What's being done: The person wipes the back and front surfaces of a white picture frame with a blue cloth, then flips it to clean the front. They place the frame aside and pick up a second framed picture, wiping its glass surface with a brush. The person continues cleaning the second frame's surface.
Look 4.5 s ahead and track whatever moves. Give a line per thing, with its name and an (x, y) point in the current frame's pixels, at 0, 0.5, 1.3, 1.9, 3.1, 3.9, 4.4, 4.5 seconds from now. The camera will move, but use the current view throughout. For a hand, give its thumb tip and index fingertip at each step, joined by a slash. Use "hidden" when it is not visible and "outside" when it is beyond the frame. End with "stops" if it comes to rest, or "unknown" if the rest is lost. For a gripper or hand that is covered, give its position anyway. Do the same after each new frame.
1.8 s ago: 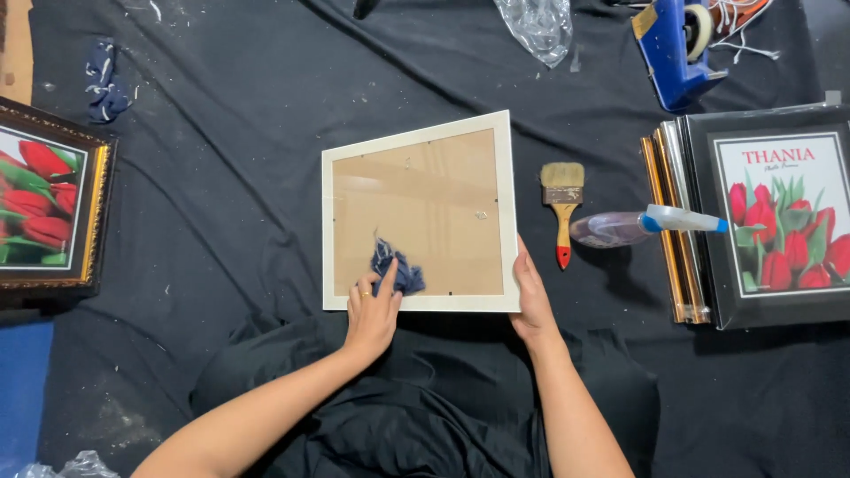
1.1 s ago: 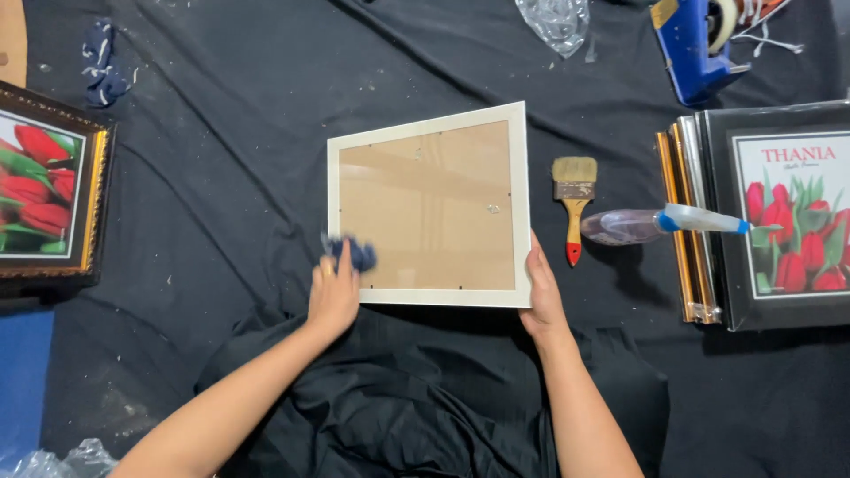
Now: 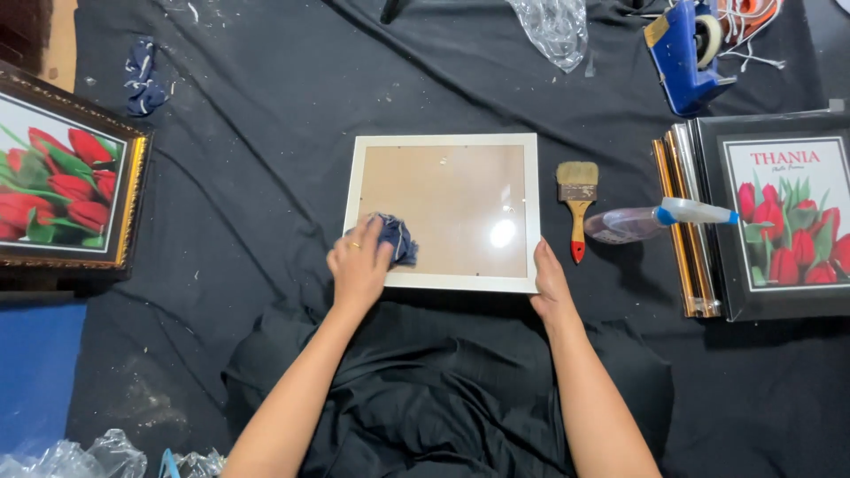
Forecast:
white picture frame: (441, 210) (441, 218) (429, 228) (429, 225) stops
dark blue cloth: (390, 240) (390, 253) (401, 271) (395, 270) (409, 179) (374, 141) (456, 166) (374, 156)
left hand: (387, 247)/(380, 219) (348, 231)/(357, 239) (337, 242)/(352, 246) (342, 237)/(351, 237) (354, 232)/(358, 250) (356, 236)/(356, 258) stops
right hand: (543, 237)/(532, 227) (538, 243)/(536, 238) (387, 286)/(378, 260) (361, 292)/(359, 265) (399, 195)/(393, 178) (368, 159)/(352, 136) (435, 182)/(437, 167) (360, 177)/(351, 153)

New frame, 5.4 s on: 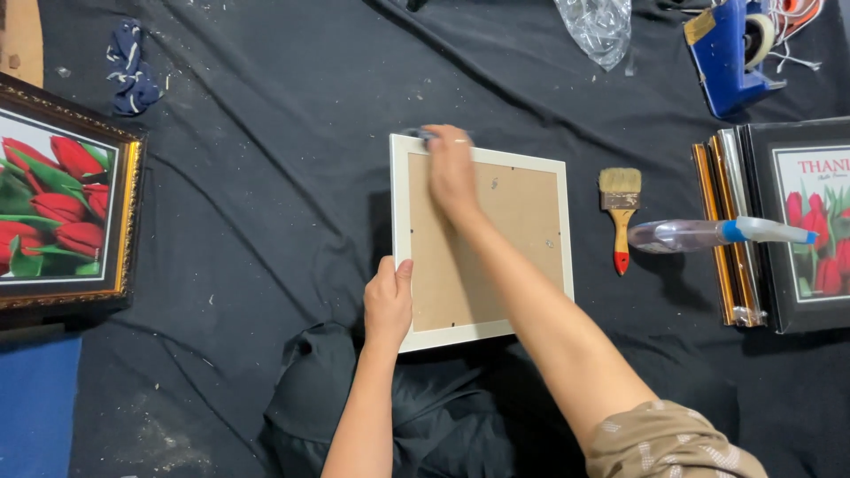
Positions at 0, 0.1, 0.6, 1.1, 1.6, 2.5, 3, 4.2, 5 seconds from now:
white picture frame: (486, 242) (486, 244) (490, 246) (490, 245) (501, 248) (487, 249) (477, 254) (525, 272) (517, 267)
dark blue cloth: (430, 137) (402, 136) (403, 145) (409, 295) (429, 310) (535, 300) (551, 311) (611, 306) (494, 328)
left hand: (405, 263)/(403, 279) (402, 263)/(403, 278) (407, 277)/(411, 263) (340, 280)/(411, 257) (420, 275)/(411, 239) (386, 258)/(392, 236) (336, 300)/(389, 259) (472, 296)/(474, 280) (445, 279)/(465, 275)
right hand: (438, 139)/(425, 130) (402, 151)/(391, 131) (387, 169)/(382, 160) (399, 339)/(388, 312) (422, 341)/(410, 321) (545, 310)/(533, 296) (567, 315)/(549, 307) (599, 317)/(606, 307) (455, 369)/(464, 337)

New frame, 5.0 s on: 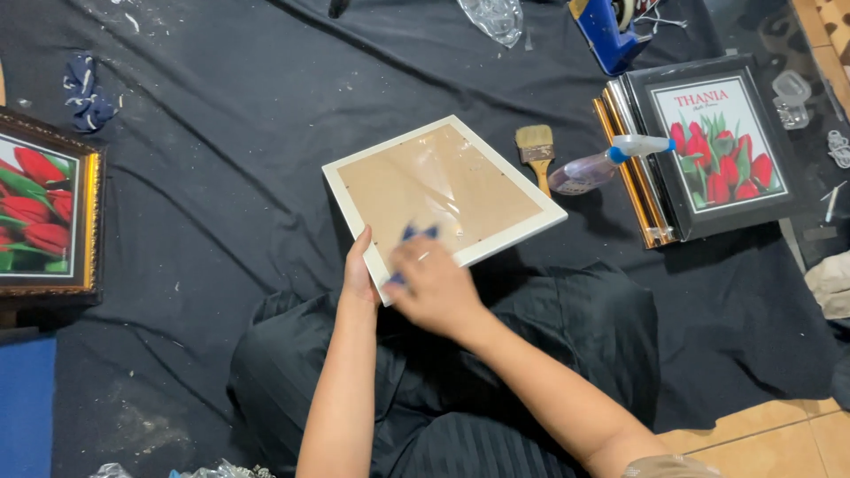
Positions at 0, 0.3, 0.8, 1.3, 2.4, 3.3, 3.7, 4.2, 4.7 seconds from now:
white picture frame: (438, 203) (437, 205) (429, 209) (420, 206) (419, 204) (429, 218) (440, 143) (442, 206) (428, 200)
dark blue cloth: (416, 247) (467, 197) (403, 206) (358, 176) (390, 197) (432, 263) (462, 230) (495, 196) (523, 166)
left hand: (375, 220)/(397, 219) (360, 218)/(398, 222) (364, 213)/(380, 219) (374, 221)/(376, 224) (360, 223)/(390, 217) (360, 224)/(385, 214) (341, 228)/(346, 222) (336, 219)/(332, 225) (336, 232)/(345, 245)
right hand: (386, 285)/(392, 259) (487, 207)/(475, 188) (423, 211)/(405, 199) (372, 192)/(356, 171) (395, 205)/(384, 198) (438, 276)/(424, 271) (500, 196)/(515, 186) (538, 159)/(532, 163) (515, 169)/(532, 148)

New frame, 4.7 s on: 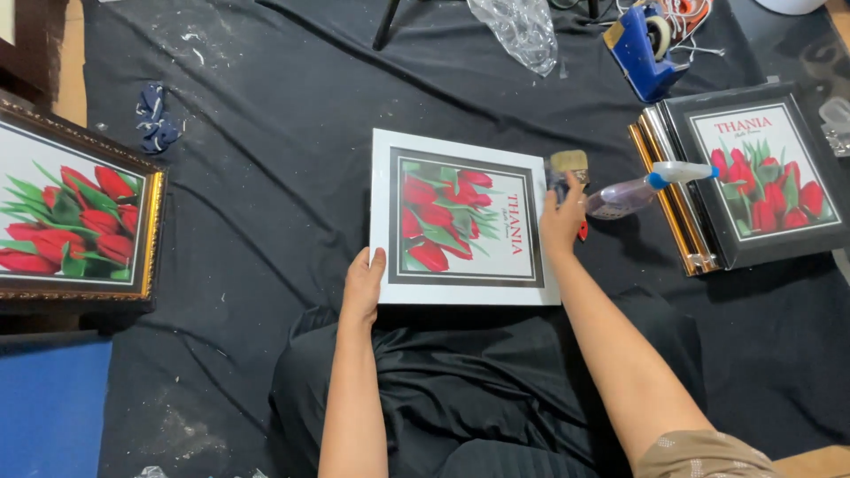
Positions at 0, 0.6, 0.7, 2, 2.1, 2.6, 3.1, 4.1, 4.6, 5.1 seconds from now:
white picture frame: (465, 220) (453, 218) (453, 218) (451, 219) (453, 217) (452, 220) (452, 230) (450, 236) (444, 224) (445, 223)
dark blue cloth: (559, 190) (421, 269) (451, 256) (401, 263) (405, 274) (426, 275) (521, 264) (397, 286) (370, 159) (371, 144)
left hand: (376, 249)/(383, 261) (389, 257)/(390, 267) (390, 258)/(382, 259) (361, 249)/(384, 245) (364, 251)/(381, 250) (363, 251)/(371, 254) (364, 258)/(376, 250) (361, 263)/(380, 260) (378, 252)/(376, 248) (383, 253)/(378, 249)
right hand: (552, 193)/(569, 172) (442, 279)/(427, 257) (469, 267)/(451, 247) (406, 281)/(399, 255) (421, 287)/(405, 267) (443, 284)/(425, 272) (530, 277)/(526, 264) (393, 302)/(383, 280) (380, 177)/(376, 156) (380, 158)/(370, 138)

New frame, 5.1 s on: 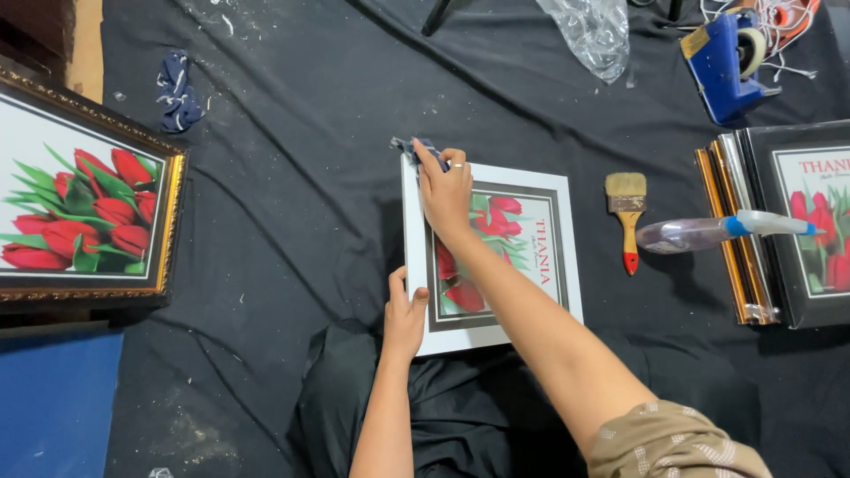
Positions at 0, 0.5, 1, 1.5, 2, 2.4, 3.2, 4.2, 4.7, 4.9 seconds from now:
dark blue cloth: (417, 151) (455, 152) (566, 174) (563, 194) (457, 215) (454, 245) (437, 309) (448, 322) (486, 288) (436, 290)
left hand: (425, 286)/(414, 271) (425, 282)/(413, 267) (429, 282)/(415, 268) (427, 281)/(416, 268) (429, 283)/(417, 269) (411, 280)/(412, 267) (410, 280)/(411, 268) (403, 277)/(410, 266) stops
right hand: (425, 167)/(417, 145) (455, 176)/(448, 161) (567, 202)/(566, 176) (560, 220)/(560, 197) (475, 235)/(456, 211) (463, 264)/(459, 243) (452, 321)/(431, 299) (464, 332)/(443, 328) (492, 308)/(483, 284) (453, 312)/(438, 289)

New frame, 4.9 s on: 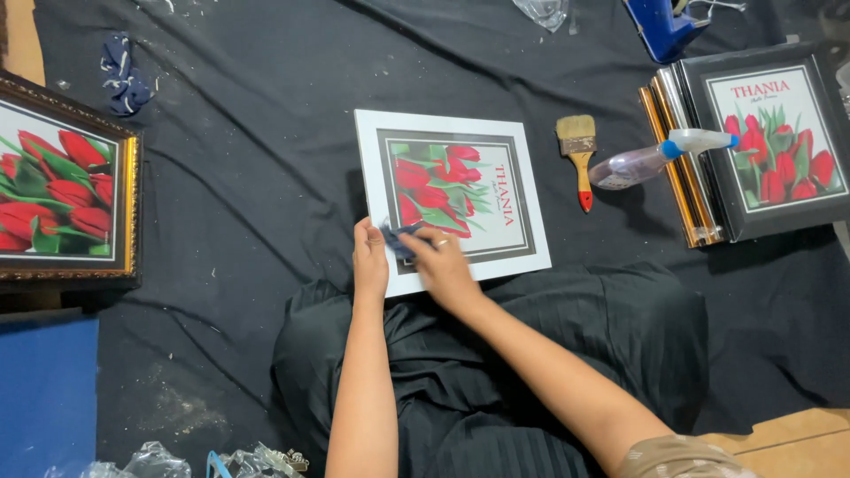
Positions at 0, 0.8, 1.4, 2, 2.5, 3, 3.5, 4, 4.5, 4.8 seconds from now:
dark blue cloth: (401, 239) (400, 139) (382, 151) (515, 121) (404, 188) (403, 229) (472, 219) (535, 204) (389, 193) (407, 118)
left hand: (366, 224)/(372, 220) (375, 224)/(381, 221) (381, 226)/(383, 221) (385, 226)/(385, 219) (383, 227)/(383, 222) (375, 217)/(372, 210) (391, 217)/(380, 213) (388, 213)/(375, 219) (372, 213)/(375, 223) (378, 225)/(378, 233)
right hand: (420, 259)/(401, 236) (410, 160)/(402, 136) (394, 172)/(386, 147) (519, 138)/(523, 117) (419, 202)/(404, 182) (408, 252)/(397, 228) (480, 243)/(479, 222) (529, 221)/(536, 206) (400, 211)/(391, 193) (421, 134)/(411, 118)

